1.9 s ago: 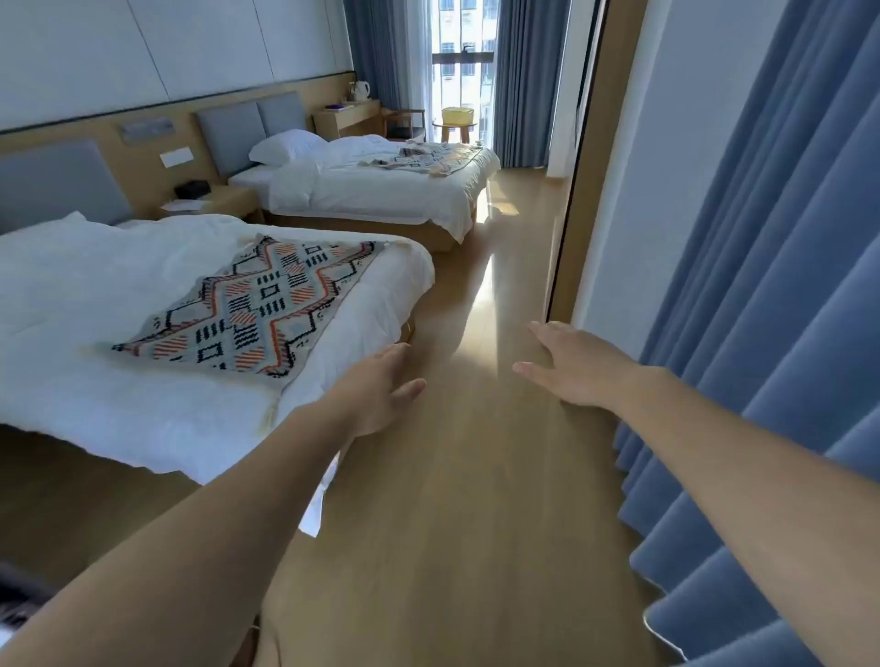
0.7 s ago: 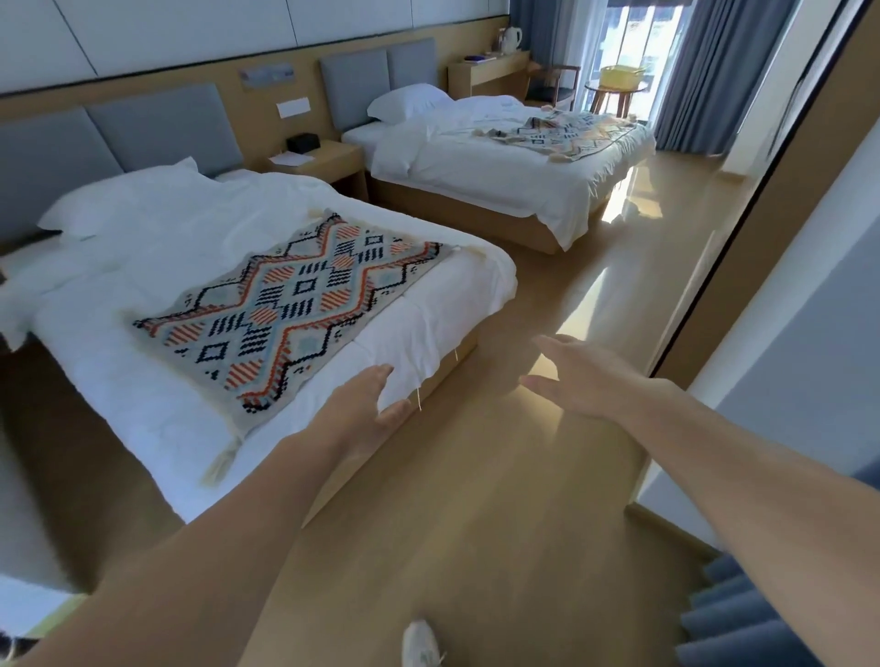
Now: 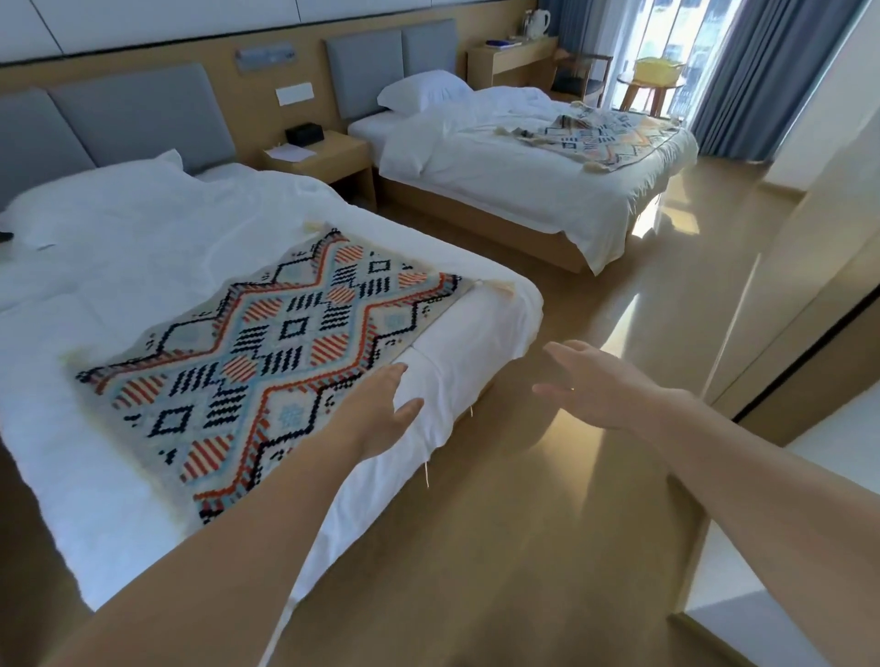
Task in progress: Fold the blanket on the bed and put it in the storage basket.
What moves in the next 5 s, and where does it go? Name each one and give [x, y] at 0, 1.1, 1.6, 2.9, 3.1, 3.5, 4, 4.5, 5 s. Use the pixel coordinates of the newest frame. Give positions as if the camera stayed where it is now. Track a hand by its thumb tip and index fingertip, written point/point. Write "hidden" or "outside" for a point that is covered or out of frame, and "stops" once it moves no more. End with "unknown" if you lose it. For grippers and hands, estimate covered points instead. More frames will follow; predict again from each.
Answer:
patterned knit blanket with tassels: [275, 344] [275, 344] [275, 344] [275, 344] [275, 344] [308, 317] [337, 312] [341, 318] [304, 329]
left hand: [420, 397]/[401, 359] [405, 257]/[379, 250] [362, 231]/[341, 228] [339, 280]/[321, 279] [340, 288]/[322, 288] [340, 290]/[322, 287] [319, 264]/[298, 246] [317, 270]/[323, 274] [344, 275]/[347, 283]
right hand: [534, 383]/[544, 339] [452, 226]/[447, 219] [413, 210]/[409, 203] [334, 257]/[329, 249] [324, 248]/[318, 240] [329, 237]/[327, 235] [354, 235]/[357, 237] [384, 234]/[384, 240] [414, 231]/[412, 238]

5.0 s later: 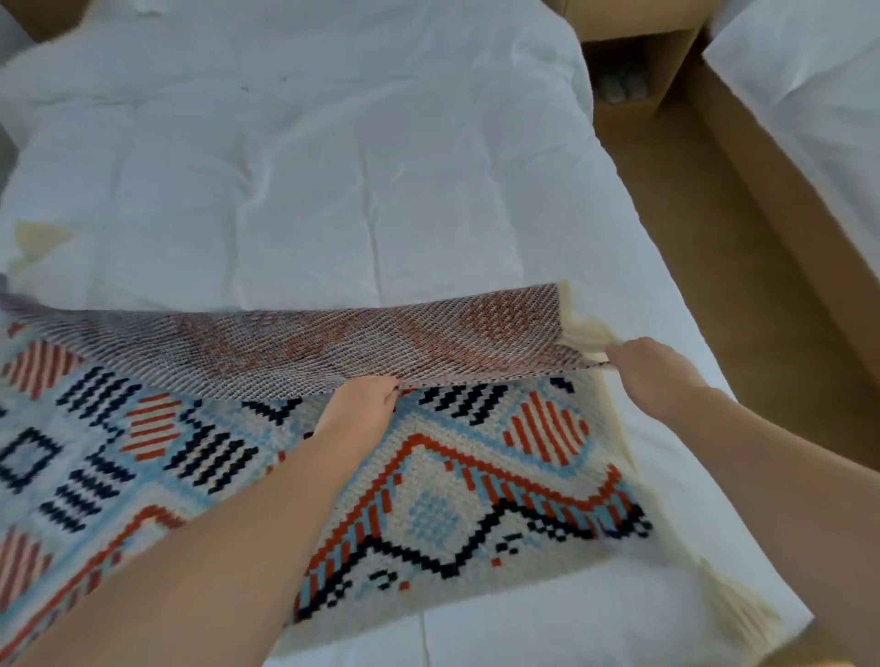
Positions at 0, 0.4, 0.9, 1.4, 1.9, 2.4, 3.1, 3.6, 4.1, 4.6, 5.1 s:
patterned knit blanket with tassels: [268, 433] [312, 468] [339, 488] [317, 491] [292, 492] [292, 492] [292, 492] [267, 472] [207, 506] [201, 520] [189, 509]
left hand: [390, 384]/[387, 402] [410, 501]/[417, 497] [444, 607]/[449, 575] [410, 655]/[414, 607] outside outside outside outside outside outside outside
right hand: [630, 355]/[617, 357] [694, 428]/[663, 426] [718, 537]/[691, 526] [686, 563]/[655, 549] outside outside outside [5, 460]/[53, 419] outside outside [56, 586]/[69, 571]

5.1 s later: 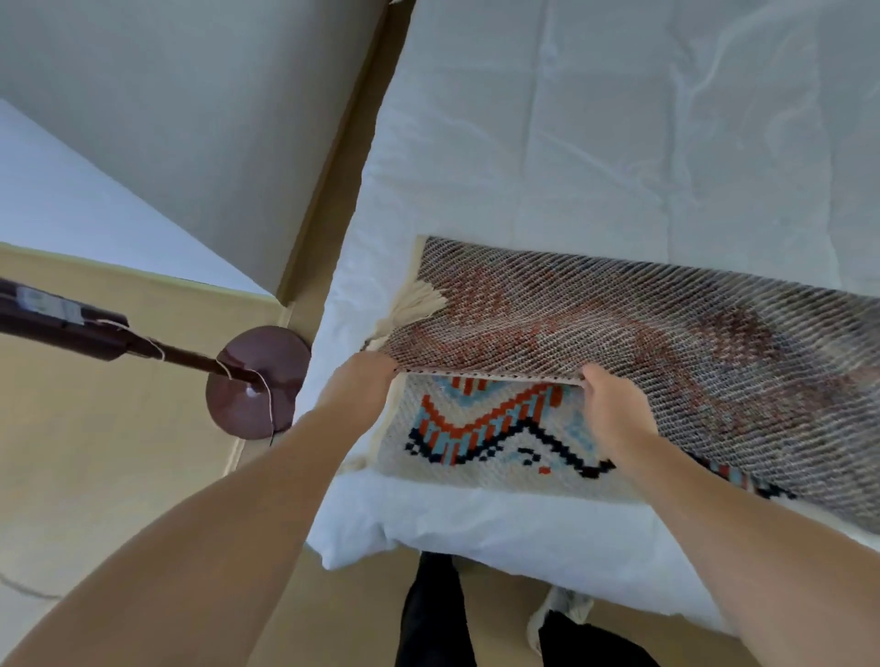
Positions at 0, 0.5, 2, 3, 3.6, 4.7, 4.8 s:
patterned knit blanket with tassels: [633, 364] [631, 388] [697, 407] [697, 407] [697, 407] [721, 406] [727, 401]
left hand: [377, 371]/[386, 379] [374, 467]/[377, 473] [635, 512]/[640, 470] [821, 391]/[782, 345] outside outside outside
right hand: [600, 385]/[588, 377] [589, 493]/[573, 480] [826, 543]/[811, 508] [834, 339]/[850, 303] outside outside outside

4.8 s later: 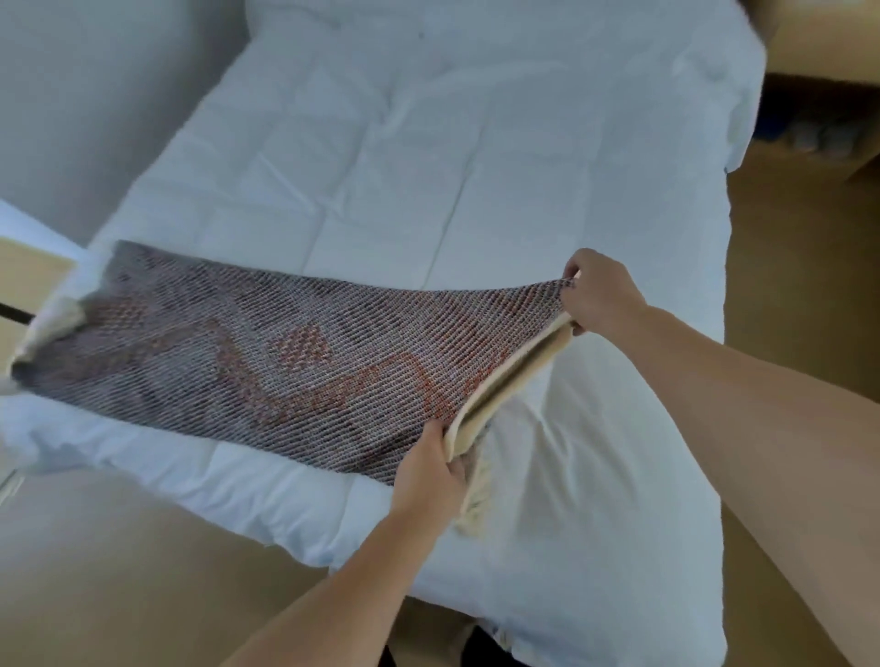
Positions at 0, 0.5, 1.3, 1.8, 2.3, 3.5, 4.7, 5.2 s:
patterned knit blanket with tassels: [316, 364] [271, 354] [218, 387] [147, 383] [130, 357] [146, 348] [196, 346] [196, 346]
left hand: [460, 450]/[458, 435] [279, 438]/[271, 442] [0, 539]/[43, 520] outside outside [12, 365]/[8, 376] [235, 367]/[241, 330] [261, 469]/[288, 436]
right hand: [582, 290]/[565, 282] [490, 260]/[477, 236] [263, 217]/[247, 202] [111, 213]/[86, 220] [35, 150]/[48, 165] [116, 228]/[113, 236] [282, 300]/[316, 279] [267, 344]/[300, 317]

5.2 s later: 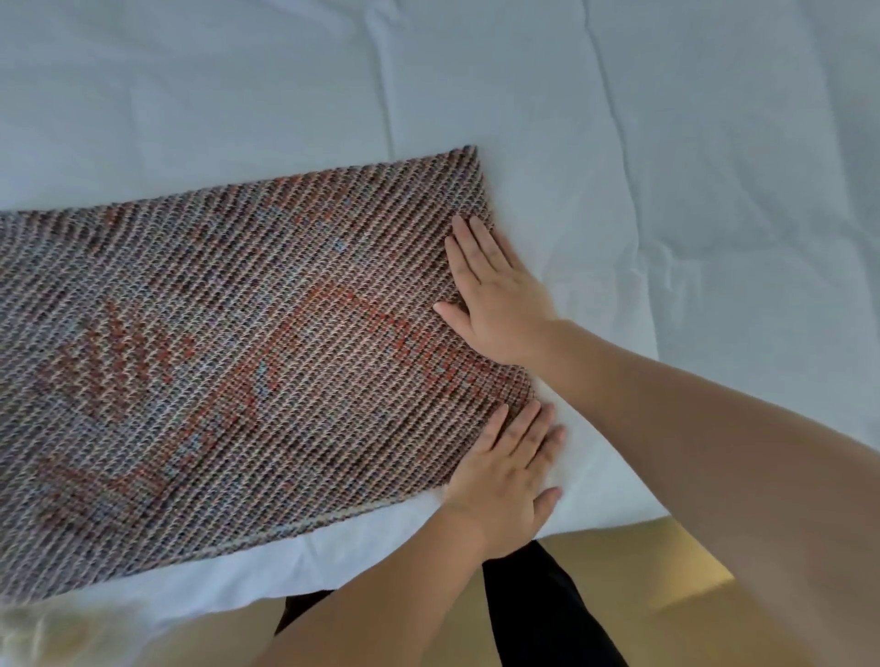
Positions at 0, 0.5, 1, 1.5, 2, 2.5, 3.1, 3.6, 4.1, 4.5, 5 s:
patterned knit blanket with tassels: [268, 364] [268, 364] [198, 377] [90, 414] [27, 437] [25, 426] [25, 426] [25, 426] [57, 421] outside hidden
left hand: [563, 481]/[561, 417] [569, 417]/[548, 413] [401, 478]/[403, 486] [44, 552]/[34, 550] outside outside [52, 351]/[3, 291] [86, 486]/[37, 413] outside/[26, 389] outside unknown
right hand: [437, 299]/[450, 233] [452, 172]/[477, 121] [335, 77]/[336, 57] outside outside outside/[6, 222] [125, 337]/[171, 276] [157, 538]/[214, 464] [156, 385]/[227, 356] [131, 405]/[168, 363] unknown

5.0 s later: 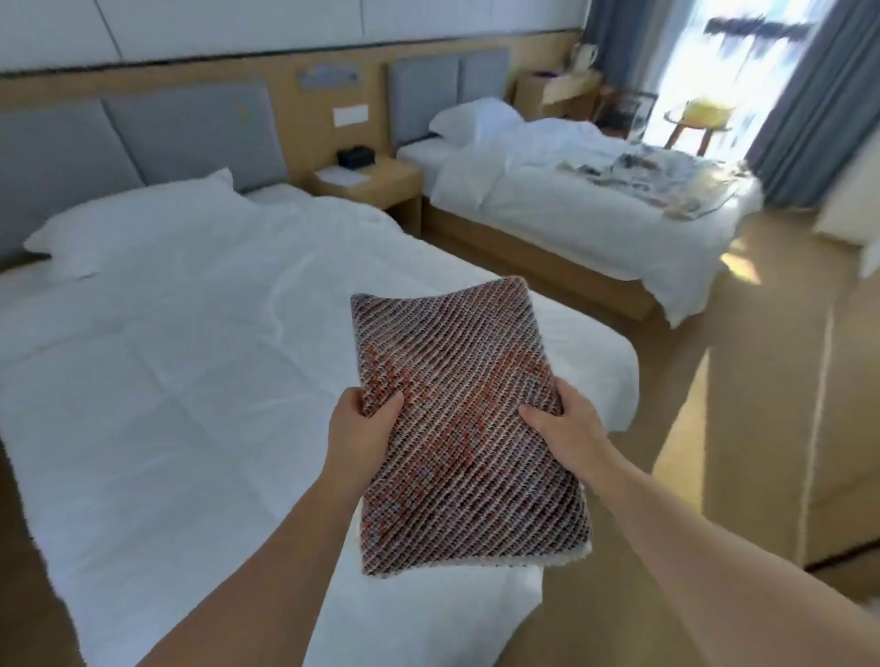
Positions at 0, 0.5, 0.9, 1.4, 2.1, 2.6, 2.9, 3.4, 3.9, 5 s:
patterned knit blanket with tassels: [463, 426] outside outside outside outside outside outside outside outside outside
left hand: [404, 391]/[389, 394] outside outside outside outside outside outside [879, 142]/[865, 138] outside outside/[879, 84]
right hand: [520, 402]/[525, 379] outside outside outside outside outside outside outside outside outside

